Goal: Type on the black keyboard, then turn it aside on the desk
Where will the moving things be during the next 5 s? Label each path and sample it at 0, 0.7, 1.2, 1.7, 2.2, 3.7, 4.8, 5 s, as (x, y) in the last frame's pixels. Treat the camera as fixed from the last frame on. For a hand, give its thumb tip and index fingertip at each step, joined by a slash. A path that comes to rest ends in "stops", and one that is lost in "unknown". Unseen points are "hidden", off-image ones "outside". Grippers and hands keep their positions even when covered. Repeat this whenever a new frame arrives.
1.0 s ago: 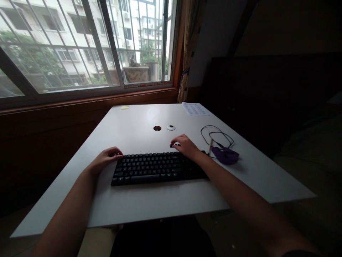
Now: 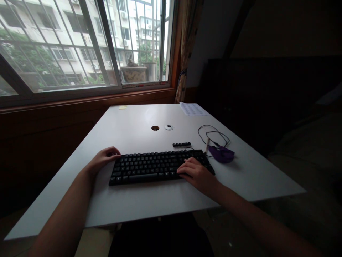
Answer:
right hand: (180, 174)/(177, 175) (185, 177)/(177, 171) (185, 179)/(177, 172) (185, 179)/(176, 173) (185, 178)/(177, 173) (184, 178)/(177, 174) (186, 177)/(179, 174) (186, 177)/(179, 174)

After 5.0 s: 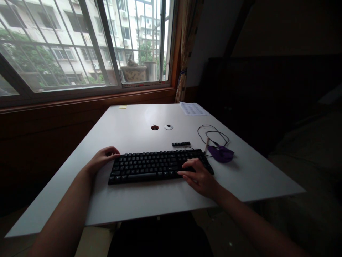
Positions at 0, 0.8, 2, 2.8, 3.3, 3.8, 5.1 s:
black keycap: (173, 144) (173, 144) (173, 144) (173, 144) (173, 144) (179, 156) (183, 172)
right hand: (185, 177)/(178, 174) (185, 175)/(179, 174) (185, 176)/(180, 174) (181, 144)/(179, 144) (175, 145)/(174, 145) (181, 159)/(179, 157) (185, 174)/(184, 172)

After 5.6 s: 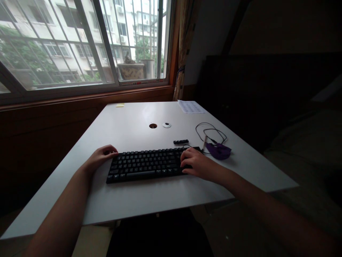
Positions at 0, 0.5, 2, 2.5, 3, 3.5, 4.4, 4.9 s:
right hand: (184, 171)/(182, 169) (184, 172)/(182, 169) (184, 172)/(181, 170) (184, 171)/(181, 167) (184, 171)/(182, 170) (185, 171)/(179, 167) (185, 172)/(181, 169) (189, 181)/(183, 171)

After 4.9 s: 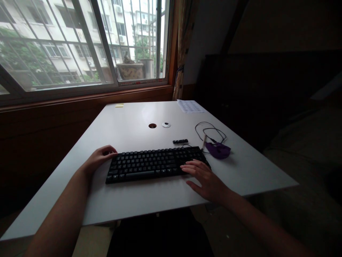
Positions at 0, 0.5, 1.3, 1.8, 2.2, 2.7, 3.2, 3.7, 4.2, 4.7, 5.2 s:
black keycap: (174, 142) (174, 142) (174, 142) (174, 142) (174, 142) (174, 142) (174, 142) (174, 141) (180, 150) (186, 169) (187, 169)
right hand: (189, 180)/(182, 171) (192, 178)/(183, 170) (192, 179)/(183, 170) (192, 180)/(183, 169) (192, 178)/(183, 169) (192, 178)/(183, 170) (182, 146)/(179, 142) (177, 142)/(174, 140) (184, 151)/(181, 148) (189, 170)/(186, 169) (189, 170)/(185, 171)

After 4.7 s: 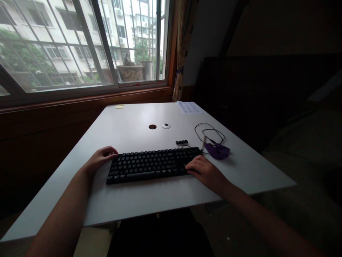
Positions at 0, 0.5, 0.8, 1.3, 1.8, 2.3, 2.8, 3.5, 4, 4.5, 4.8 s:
right hand: (189, 171)/(186, 170) (189, 171)/(185, 171) (189, 171)/(185, 170) (190, 172)/(186, 171) (190, 173)/(187, 174) (194, 178)/(184, 169) (192, 178)/(181, 171) (193, 176)/(182, 171) (191, 172)/(182, 168) (180, 142)/(176, 139) (179, 143)/(175, 142)

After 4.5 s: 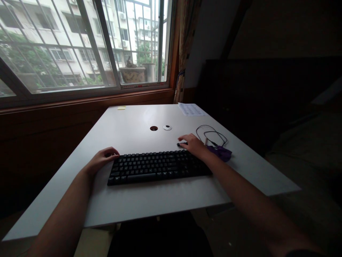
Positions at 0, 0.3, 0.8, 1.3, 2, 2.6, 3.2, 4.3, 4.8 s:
black keycap: (178, 144) (178, 144) (184, 154) (190, 171) (190, 171) (191, 172) hidden hidden hidden
right hand: (181, 144)/(178, 141) (180, 145)/(176, 144) (186, 156)/(184, 152) (194, 173)/(190, 168) (193, 174)/(190, 171) (198, 177)/(192, 166) (202, 180)/(193, 169) (200, 181)/(192, 170) (199, 181)/(191, 171)

